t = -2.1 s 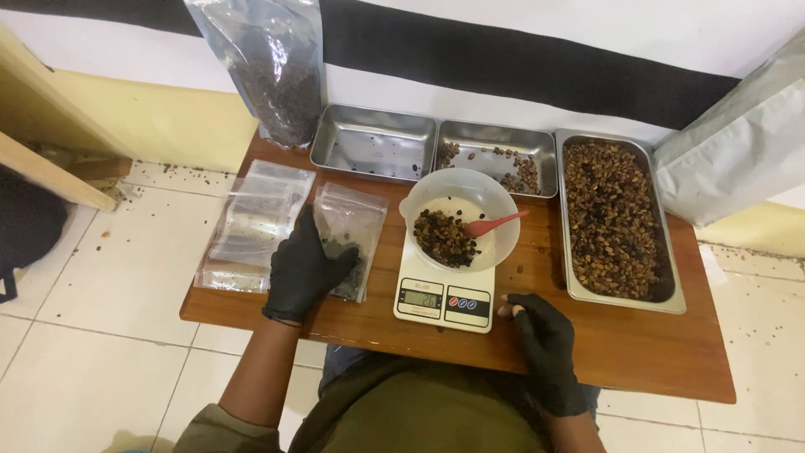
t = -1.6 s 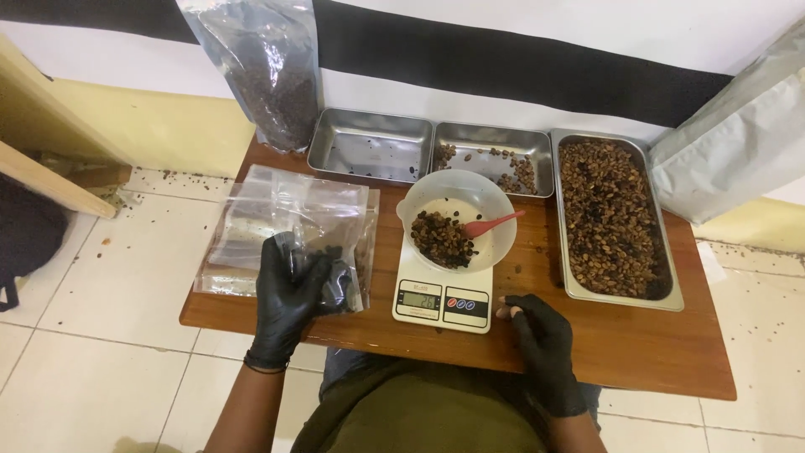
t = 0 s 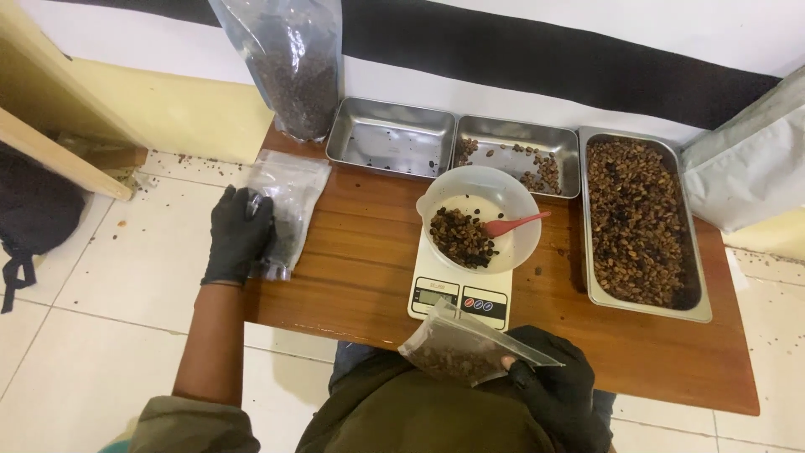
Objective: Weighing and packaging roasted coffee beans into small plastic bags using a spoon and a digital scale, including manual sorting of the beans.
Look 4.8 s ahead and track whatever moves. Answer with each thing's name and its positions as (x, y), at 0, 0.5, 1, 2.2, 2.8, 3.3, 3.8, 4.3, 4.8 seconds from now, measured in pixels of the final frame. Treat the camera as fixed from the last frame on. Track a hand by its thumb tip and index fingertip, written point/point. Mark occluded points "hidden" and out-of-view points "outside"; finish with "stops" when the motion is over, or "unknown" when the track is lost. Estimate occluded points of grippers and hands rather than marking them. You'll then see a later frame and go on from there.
small clear bag of dark beans: (284, 216) (317, 228) (361, 241) (283, 103) (289, 99) stops
small clear bag of brown beans: (465, 346) (466, 345) (466, 346) (466, 348) (463, 348) (447, 317) (432, 282) (251, 158) (280, 134)
stack of empty clear plastic bags: (289, 211) (315, 238) (358, 252) (351, 246) stops
left hand: (265, 199)/(259, 213) (316, 218)/(306, 227) (358, 230)/(340, 239) (248, 111)/(260, 122) (256, 127)/(238, 99) (288, 192)/(288, 174) (425, 340)/(382, 237) (312, 195)/(272, 188) (321, 171)/(267, 134)
right hand: (507, 356)/(505, 344) (505, 353)/(502, 343) (505, 353)/(505, 341) (503, 356)/(500, 348) (499, 357)/(496, 346) (487, 325)/(482, 315) (459, 309)/(453, 288) (462, 304)/(450, 265) (484, 304)/(470, 269)

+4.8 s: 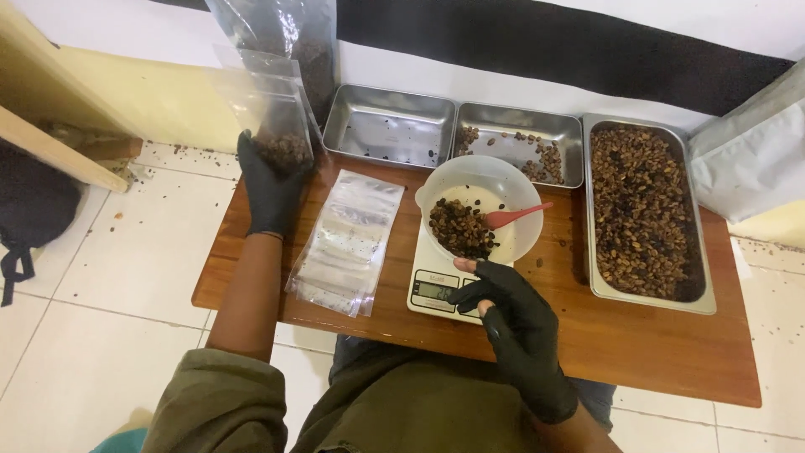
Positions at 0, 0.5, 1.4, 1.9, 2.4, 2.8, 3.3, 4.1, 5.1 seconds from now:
small red plastic spoon: (513, 215) (513, 215) (513, 215) (513, 215) (513, 215) (516, 202) (508, 177) (483, 159) (469, 186)
left hand: (317, 164)/(261, 126) (318, 161)/(284, 139) (320, 146)/(272, 119) (312, 136)/(297, 115) (379, 194)/(359, 169) (425, 166)/(420, 161) (440, 150)/(440, 159) (446, 149)/(460, 145) (446, 155)/(460, 159)
right hand: (485, 301)/(471, 265) (488, 303)/(471, 270) (492, 304)/(471, 276) (534, 280)/(514, 267) (564, 218)/(575, 189) (536, 200)/(536, 182) (535, 170)/(533, 174) (506, 154)/(502, 142) (490, 172)/(484, 170)

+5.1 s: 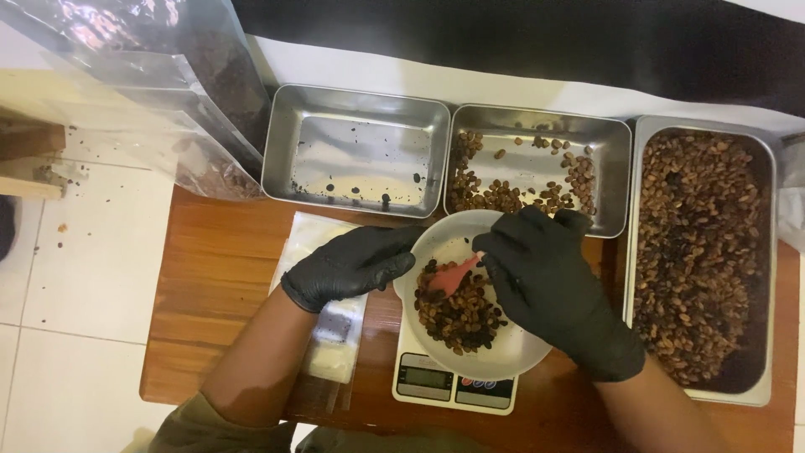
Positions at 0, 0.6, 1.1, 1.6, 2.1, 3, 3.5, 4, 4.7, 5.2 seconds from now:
small red plastic spoon: (459, 272) (452, 170) (461, 241) (444, 252) (466, 249) (477, 252) (456, 173) (447, 245) (461, 260) (457, 273)
right hand: (489, 258)/(480, 249) (503, 179)/(487, 174) (501, 232)/(491, 223) (481, 228)/(470, 227) (498, 223)/(492, 219) (510, 221)/(501, 222) (503, 198)/(494, 199) (489, 232)/(474, 229) (495, 241)/(482, 236) (484, 252)/(475, 246)

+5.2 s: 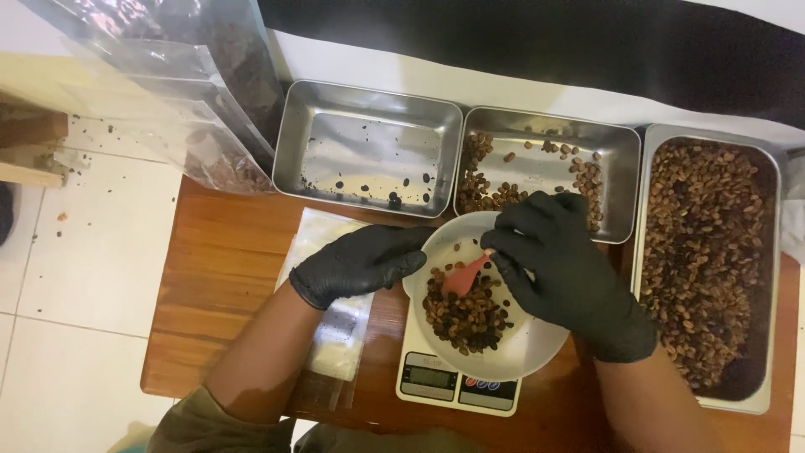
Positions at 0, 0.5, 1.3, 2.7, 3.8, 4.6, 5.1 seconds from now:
small red plastic spoon: (468, 273) (470, 286) (479, 287) (495, 323) (513, 324) (504, 331) (509, 340)
right hand: (496, 252)/(486, 246) (494, 265)/(485, 261) (500, 262)/(493, 260) (529, 303)/(520, 296) (544, 311)/(537, 303) (538, 317)/(528, 310) (540, 316)/(531, 315)

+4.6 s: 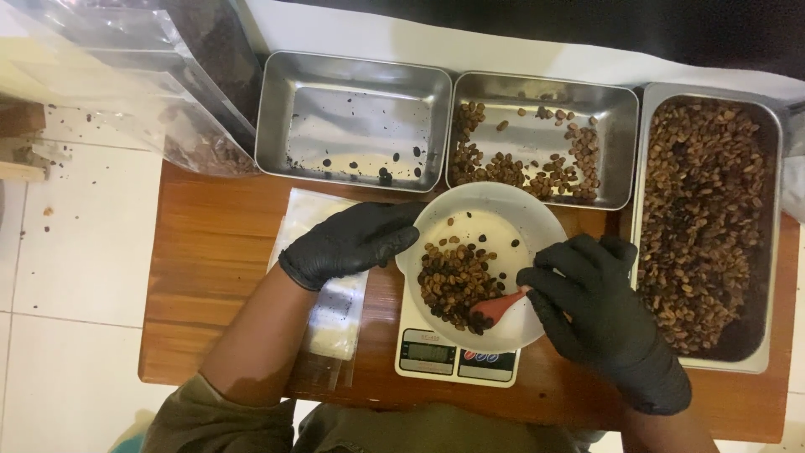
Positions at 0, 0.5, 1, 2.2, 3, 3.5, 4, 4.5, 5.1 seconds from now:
small red plastic spoon: (501, 303) (506, 311) (489, 230) (486, 275) (481, 272) (486, 270) (498, 273) (504, 267) (499, 260)
left hand: (416, 234)/(447, 209) (416, 233)/(446, 206) (414, 234)/(444, 207) (416, 234)/(446, 208) (417, 235)/(446, 209) (417, 235)/(447, 206) (417, 235)/(447, 206) (423, 227)/(444, 216) (440, 243)/(436, 215)
right hand: (535, 287)/(524, 281) (537, 286)/(528, 285) (532, 207)/(526, 210) (535, 279)/(525, 273) (518, 269)/(506, 257) (520, 251)/(509, 249) (538, 250)/(522, 245) (551, 243)/(538, 240) (552, 247)/(539, 240)

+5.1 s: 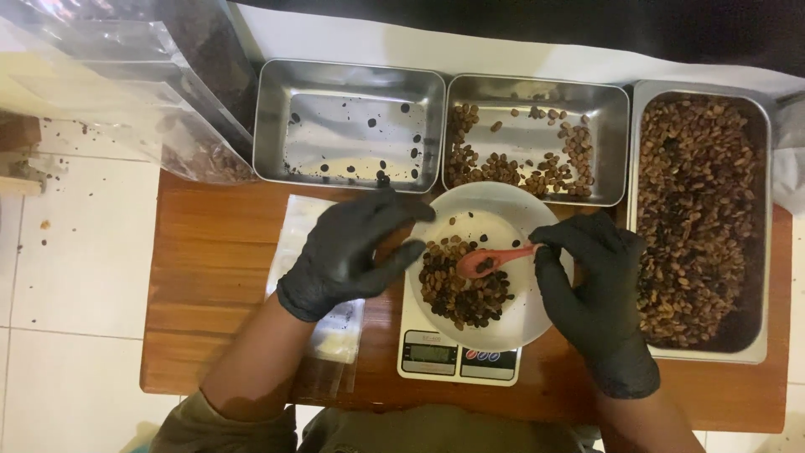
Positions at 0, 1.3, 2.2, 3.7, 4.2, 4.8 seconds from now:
small red plastic spoon: (496, 258) (478, 252) (480, 238) (502, 242) (512, 245) (509, 237)
left hand: (436, 243)/(431, 215) (465, 275)/(461, 253) (465, 299)/(452, 283) (426, 239)/(428, 202) (423, 241)/(428, 203) (430, 241)/(426, 205)
right hand: (547, 244)/(534, 237) (526, 236)/(502, 218) (525, 231)/(514, 227) (536, 224)/(530, 225) (554, 231)/(546, 228) (555, 225)/(545, 220)

